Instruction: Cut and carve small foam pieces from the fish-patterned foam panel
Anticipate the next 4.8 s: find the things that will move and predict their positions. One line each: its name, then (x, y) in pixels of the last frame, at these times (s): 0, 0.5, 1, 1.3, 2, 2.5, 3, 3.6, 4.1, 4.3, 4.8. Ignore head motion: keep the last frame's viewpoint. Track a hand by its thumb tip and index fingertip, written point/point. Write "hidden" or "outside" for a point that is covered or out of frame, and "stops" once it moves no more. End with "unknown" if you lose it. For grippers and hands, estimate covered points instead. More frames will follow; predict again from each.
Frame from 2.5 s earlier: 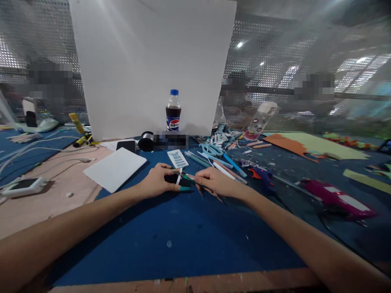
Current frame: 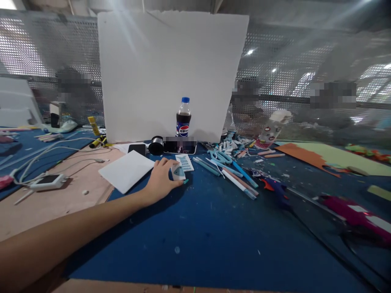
small fish-patterned foam block: (178, 173) (179, 174) (180, 174) (182, 175) (182, 178) (181, 177) (185, 176) (191, 178) (183, 174) stops
green craft knife: hidden hidden (263, 200) (208, 161) (199, 170) (199, 170) (202, 168) (202, 165) (197, 167) (195, 170) (201, 169)
left hand: (181, 180)/(178, 165) (183, 181)/(180, 167) (185, 183)/(182, 166) (186, 182)/(184, 164) (192, 189)/(185, 167) (191, 187)/(182, 168) (191, 187)/(183, 168) (189, 186)/(190, 166) (187, 183)/(182, 167) (186, 185)/(180, 167) (187, 183)/(178, 171)

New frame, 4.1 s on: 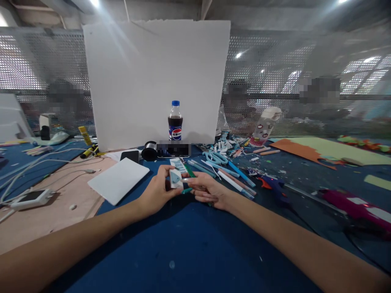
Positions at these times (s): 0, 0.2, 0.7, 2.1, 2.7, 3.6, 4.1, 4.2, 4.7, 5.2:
small fish-patterned foam block: (175, 179) (176, 181) (176, 180) (171, 172) (171, 176) (174, 179) (174, 180) (176, 182) stops
green craft knife: (189, 170) (188, 173) (194, 172) (195, 165) (198, 175) (199, 176) (198, 172) (197, 172) (192, 174) (186, 175)
left hand: (181, 188)/(175, 171) (180, 190)/(172, 172) (181, 188)/(171, 176) (176, 178)/(174, 169) (179, 181)/(175, 171) (183, 187)/(178, 174) (182, 187)/(181, 177) (183, 193)/(181, 178) (181, 191)/(180, 174) (184, 193)/(180, 177)
right hand: (185, 181)/(185, 178) (184, 185)/(186, 180) (184, 182)/(182, 177) (190, 171)/(191, 171) (196, 168)/(194, 173) (198, 169)/(199, 183) (194, 174)/(196, 187) (194, 174)/(196, 187) (193, 177)/(192, 186) (193, 179)/(196, 191)

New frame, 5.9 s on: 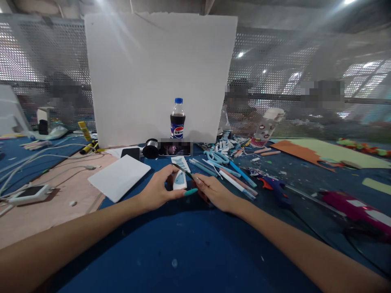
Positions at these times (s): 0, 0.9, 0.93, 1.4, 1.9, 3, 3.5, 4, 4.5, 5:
small fish-patterned foam block: (180, 181) (180, 180) (180, 181) (181, 184) (182, 186) (181, 188) stops
left hand: (188, 191)/(181, 177) (188, 191)/(182, 177) (188, 191)/(182, 177) (187, 193)/(178, 180) (187, 194)/(177, 181) (188, 200)/(179, 185) (189, 201)/(178, 188) (189, 200)/(180, 188) (188, 199)/(184, 179) (188, 200)/(178, 189)

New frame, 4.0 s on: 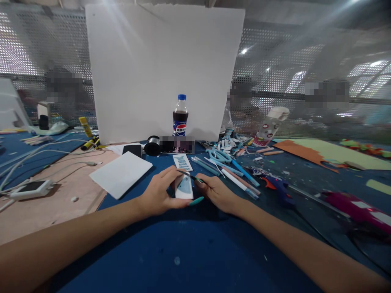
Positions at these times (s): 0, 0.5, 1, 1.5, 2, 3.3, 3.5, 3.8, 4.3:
small fish-patterned foam block: (183, 187) (183, 187) (184, 187) (185, 186) (183, 176) (180, 172) stops
left hand: (193, 199)/(183, 186) (192, 198)/(187, 177) (192, 198)/(182, 188) (191, 197)/(191, 177) (187, 185)/(187, 175) (185, 177)/(187, 168) stops
right hand: (197, 181)/(202, 191) (197, 181)/(202, 190) (196, 181)/(202, 191) (196, 181)/(199, 189) (196, 178)/(197, 184) (199, 176)/(201, 183) stops

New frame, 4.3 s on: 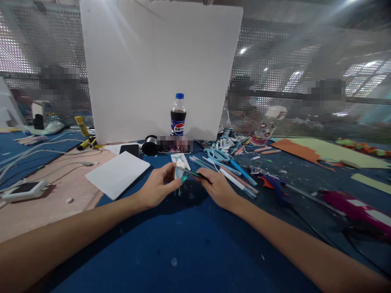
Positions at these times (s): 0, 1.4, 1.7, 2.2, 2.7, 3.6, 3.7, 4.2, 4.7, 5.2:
small fish-patterned foam block: (179, 173) (180, 174) (181, 176) (184, 177) (181, 174) (185, 178) (185, 178) (184, 177) (180, 173) (183, 174)
left hand: (183, 179)/(184, 171) (185, 180)/(186, 172) (187, 183)/(188, 175) (187, 185)/(182, 192) (182, 180)/(183, 176) (187, 187)/(184, 186) (187, 188)/(185, 187) (187, 187)/(177, 185) (184, 178)/(178, 179) (184, 181)/(179, 182)

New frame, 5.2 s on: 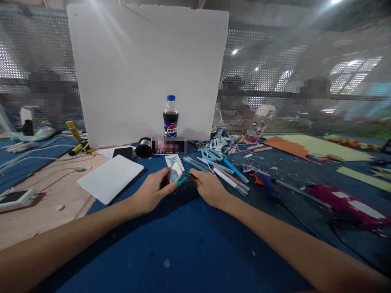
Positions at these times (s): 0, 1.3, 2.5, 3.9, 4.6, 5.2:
left hand: (176, 181)/(172, 182) (178, 190)/(178, 187) (173, 179)/(176, 166) (172, 180)/(179, 166) (171, 181)/(178, 167) (174, 185)/(181, 170)
right hand: (193, 178)/(191, 183) (191, 176)/(191, 180) (193, 174)/(200, 184) (191, 176)/(197, 184) (192, 175)/(198, 185) (191, 178)/(192, 184)

